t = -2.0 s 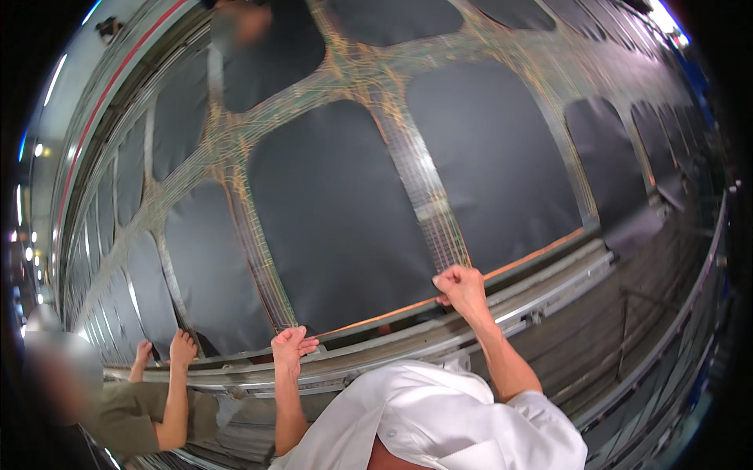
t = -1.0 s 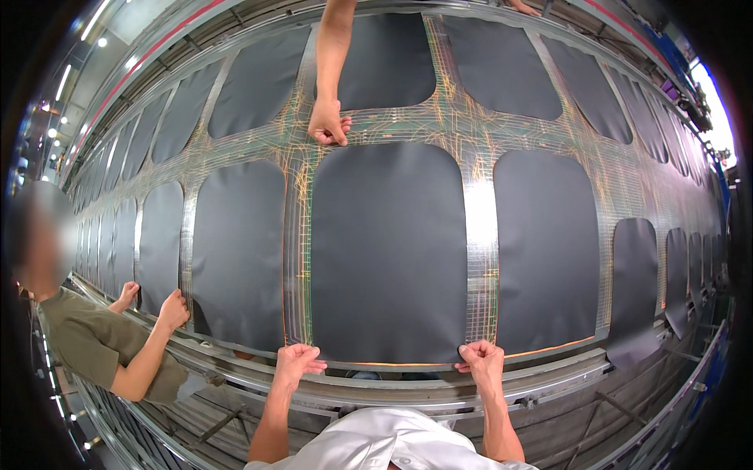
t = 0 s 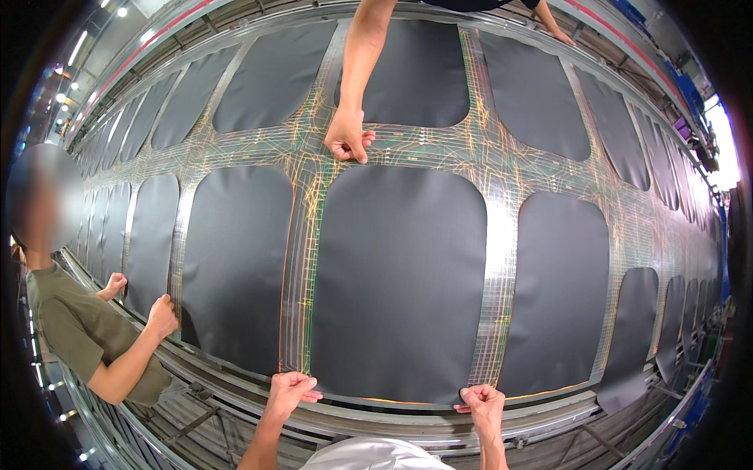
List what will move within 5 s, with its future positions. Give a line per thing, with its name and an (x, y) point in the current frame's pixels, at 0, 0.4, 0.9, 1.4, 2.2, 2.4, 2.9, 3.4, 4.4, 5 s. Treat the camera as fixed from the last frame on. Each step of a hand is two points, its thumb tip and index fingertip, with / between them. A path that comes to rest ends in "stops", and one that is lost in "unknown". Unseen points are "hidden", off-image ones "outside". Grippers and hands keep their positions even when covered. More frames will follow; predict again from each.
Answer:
right hand: (466, 389)/(465, 394) (466, 389)/(466, 395) (467, 391)/(467, 396) (467, 392)/(466, 397) (465, 394)/(465, 397) (465, 394)/(465, 397) (465, 394)/(464, 397) (464, 393)/(464, 397) (464, 394)/(464, 398) (457, 344)/(474, 303)

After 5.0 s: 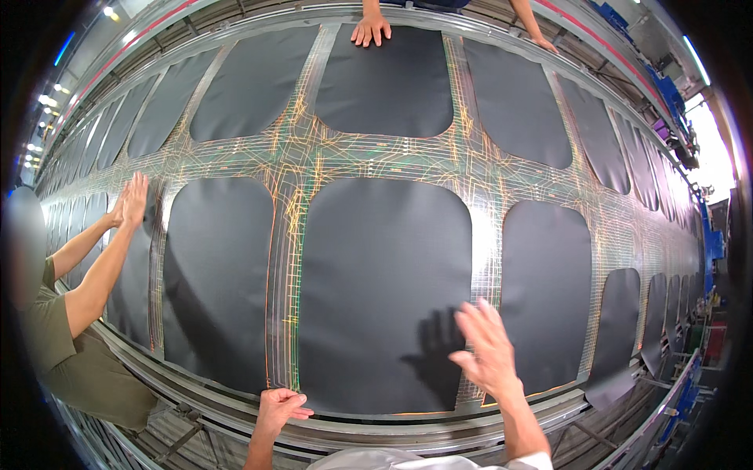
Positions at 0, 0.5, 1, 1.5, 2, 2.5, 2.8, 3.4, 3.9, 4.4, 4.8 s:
dark gray rounded fabric panel: (385, 293) (385, 293) (384, 294) (384, 291) (386, 296) (381, 297) (381, 299) (377, 309) (381, 302) stops
left hand: (303, 395)/(303, 400) (302, 397)/(303, 401) (302, 397)/(303, 401) (304, 397)/(305, 401) (304, 393)/(304, 397) (298, 389)/(296, 393) (299, 391)/(299, 394) (305, 388)/(305, 393) (304, 387)/(305, 389) (292, 382)/(293, 385) (376, 349)/(368, 317)
right hand: (448, 356)/(462, 315) (409, 223)/(405, 193) (346, 266)/(339, 234) (330, 219)/(336, 182) (383, 228)/(391, 197) (406, 218)/(423, 188) (370, 253)/(391, 219) (352, 277)/(367, 238) (283, 356)/(290, 317) (301, 403)/(304, 370) (383, 357)/(429, 337)

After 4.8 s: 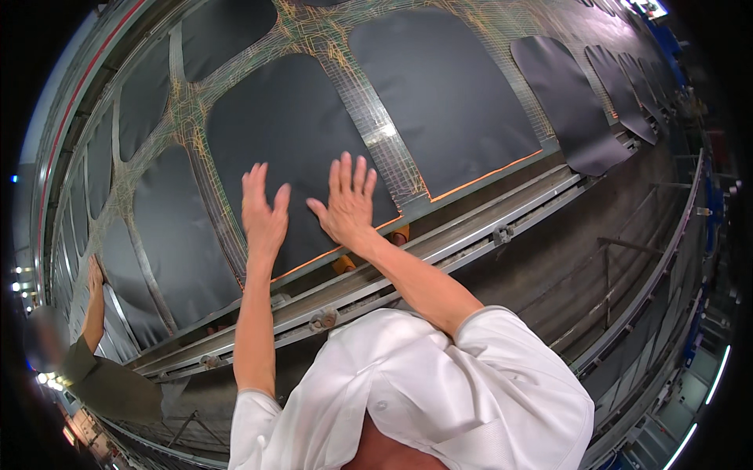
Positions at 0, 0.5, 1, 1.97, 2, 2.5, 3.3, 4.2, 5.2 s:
left hand: (283, 189)/(263, 167) (365, 226)/(359, 187) (310, 188)/(293, 158) (335, 290)/(317, 261) (328, 291)/(311, 264) (270, 327)/(263, 320) (268, 316)/(259, 310) (343, 269)/(321, 240) outside/(642, 448)
right hand: (311, 203)/(337, 163) (369, 236)/(383, 206) (305, 141)/(326, 105) (352, 265)/(330, 234) (339, 246)/(321, 214) (254, 284)/(241, 243) (333, 243)/(319, 206) (365, 272)/(356, 243) (521, 308)/(522, 294)

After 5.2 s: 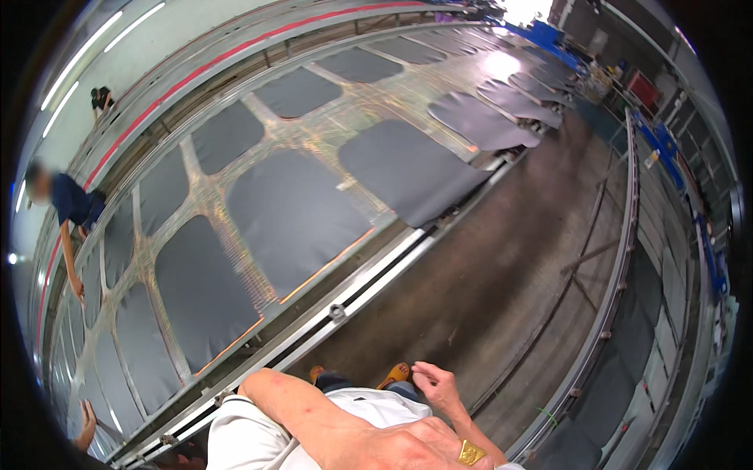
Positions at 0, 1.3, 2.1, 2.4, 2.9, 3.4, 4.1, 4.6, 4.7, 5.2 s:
dark gray rounded fabric panel: (409, 168) (410, 167) (413, 159) (412, 127) (393, 106) (367, 92) (341, 69) (325, 57) (327, 57) (364, 121)
left hand: outside (403, 232)/(403, 239) (414, 221)/(415, 227) (396, 173)/(394, 179) (351, 128)/(354, 129) (310, 83)/(315, 84) unknown
right hand: (413, 372)/(415, 359) (481, 173)/(485, 180) (471, 171)/(473, 173) (474, 129)/(479, 128) (437, 76)/(443, 79) (405, 41)/(411, 42) unknown

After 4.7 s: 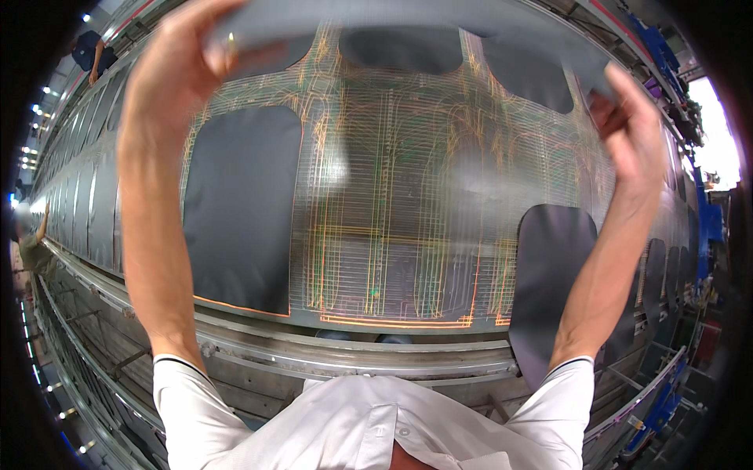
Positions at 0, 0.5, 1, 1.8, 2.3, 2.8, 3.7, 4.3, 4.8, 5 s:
dark gray rounded fabric panel: (412, 14) (393, 173) (393, 197) (398, 210) (397, 210) (397, 211) (397, 209) (396, 212) stops
left hand: outside/(261, 1) (307, 231)/(293, 245) (313, 272)/(307, 283) (318, 284)/(312, 293) (317, 289)/(314, 295) (316, 292)/(315, 298) (316, 297)/(314, 303) (316, 304)/(314, 310) (316, 310)/(314, 315) (317, 311)/(314, 317)
right hand: (604, 63)/(600, 65) (483, 241)/(481, 241) (465, 283)/(464, 284) (465, 294)/(465, 295) (461, 299)/(461, 301) (462, 302)/(461, 309) (463, 307)/(462, 313) (464, 315)/(467, 323) (465, 320)/(467, 324) (464, 324)/(468, 329)

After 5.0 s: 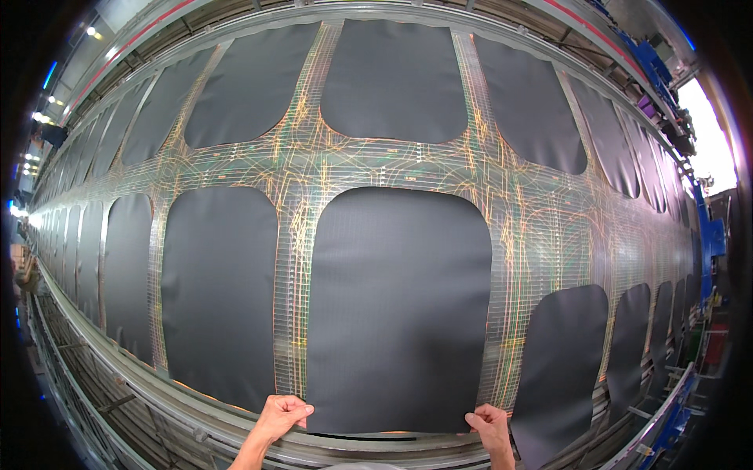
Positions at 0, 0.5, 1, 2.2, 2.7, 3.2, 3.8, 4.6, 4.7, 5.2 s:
left hand: (312, 407)/(309, 412) (311, 411)/(306, 416) (312, 412)/(309, 417) (343, 201)/(336, 199) (342, 199)/(339, 199) (341, 199)/(336, 200) (335, 194)/(332, 194) (335, 196)/(332, 196) (338, 196)/(335, 196) (343, 198)/(338, 198)
right hand: (467, 415)/(470, 419) (468, 417)/(472, 422) (467, 415)/(470, 418) (465, 212)/(469, 205) (466, 205)/(468, 206) (465, 204)/(466, 204) (464, 206)/(466, 203) (468, 208)/(468, 206) (469, 208)/(470, 206) (474, 208)/(473, 209)

